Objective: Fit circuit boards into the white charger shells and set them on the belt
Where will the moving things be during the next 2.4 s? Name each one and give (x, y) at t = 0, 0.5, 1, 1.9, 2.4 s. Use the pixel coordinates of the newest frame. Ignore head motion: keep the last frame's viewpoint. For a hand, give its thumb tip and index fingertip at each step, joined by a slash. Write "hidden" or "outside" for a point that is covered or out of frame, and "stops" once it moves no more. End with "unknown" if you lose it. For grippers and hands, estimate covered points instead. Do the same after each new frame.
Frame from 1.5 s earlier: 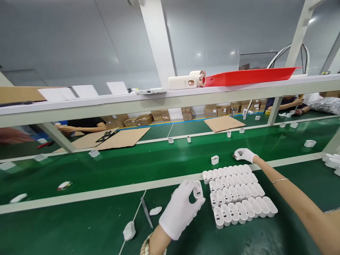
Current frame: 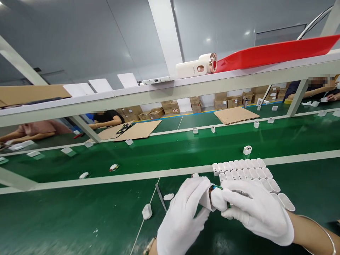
white charger shell: (207, 198) (209, 201) (212, 218) (213, 211) (214, 208)
circuit board with white pad: (218, 198) (220, 204) (218, 220) (216, 214) (215, 208)
left hand: (202, 199)/(210, 185) (204, 204)/(216, 187) (226, 217)/(218, 176) (227, 213)/(210, 167) (221, 208)/(208, 166)
right hand: (221, 209)/(224, 211) (218, 232)/(223, 216) unknown

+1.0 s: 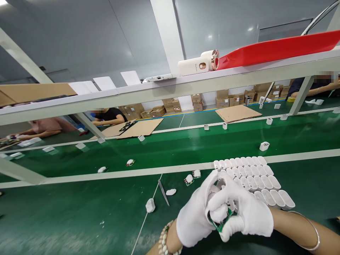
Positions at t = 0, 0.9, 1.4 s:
white charger shell: (214, 211) (214, 205) (215, 202)
circuit board with white pad: (219, 213) (217, 207) (216, 202)
left hand: (226, 211)/(220, 172) (227, 208)/(212, 163) (222, 203)/(209, 163)

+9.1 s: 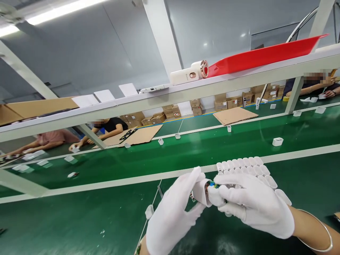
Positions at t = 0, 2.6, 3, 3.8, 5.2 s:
white charger shell: (201, 192) (215, 155) (287, 144) stops
white charger shell: hidden (218, 205) (213, 202) (191, 189) (212, 208)
circuit board with white pad: hidden (195, 178) (195, 176) (221, 188) (218, 210)
left hand: (197, 194)/(201, 171) (240, 220)/(236, 207) (211, 203)/(208, 206) (198, 190)/(206, 178) (222, 202)/(223, 201)
right hand: (219, 204)/(222, 212) (214, 151)/(216, 147) (185, 174)/(187, 172) (219, 199)/(219, 185) (215, 233)/(210, 219)

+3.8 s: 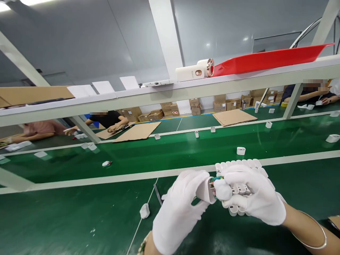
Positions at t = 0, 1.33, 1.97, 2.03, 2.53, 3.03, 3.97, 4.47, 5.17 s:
white charger shell: (206, 190) (226, 210) (216, 219) (218, 221) (219, 220) (221, 197) (209, 159) stops
circuit board with white pad: (222, 189) (218, 211) (215, 215) (216, 217) (218, 218) (215, 196) hidden hidden hidden
white charger shell: hidden hidden hidden hidden hidden hidden hidden (186, 186) (205, 190)
circuit board with white pad: (192, 193) (192, 193) (192, 193) (192, 193) (192, 193) (192, 193) (192, 193) (200, 192) (217, 189)
left hand: (200, 191)/(209, 178) (224, 203)/(225, 202) (221, 217)/(230, 217) (222, 216)/(228, 217) (214, 219)/(213, 214) (222, 194)/(225, 179) (218, 206)/(216, 193) (187, 190)/(185, 178) (200, 193)/(209, 176)
right hand: (222, 201)/(223, 186) (218, 236)/(213, 221) (218, 230)/(204, 195) (218, 227)/(205, 198) (220, 213)/(213, 203) (220, 195)/(212, 177) (198, 162)/(197, 158) unknown

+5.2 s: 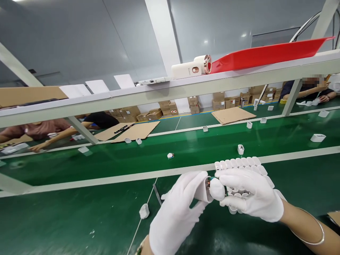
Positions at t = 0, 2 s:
white charger shell: (203, 190) (219, 208)
circuit board with white pad: (216, 188) (218, 208)
left hand: (199, 193)/(207, 176) (230, 210)/(226, 187)

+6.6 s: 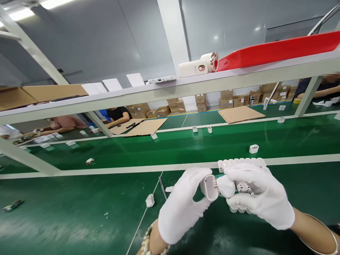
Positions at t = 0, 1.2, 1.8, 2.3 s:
white charger shell: (209, 188) (211, 188) (216, 207) hidden
circuit board with white pad: hidden (221, 190) (221, 208) (220, 206)
left hand: (205, 189)/(212, 175) (208, 190)/(215, 177) (225, 211)/(219, 208) unknown

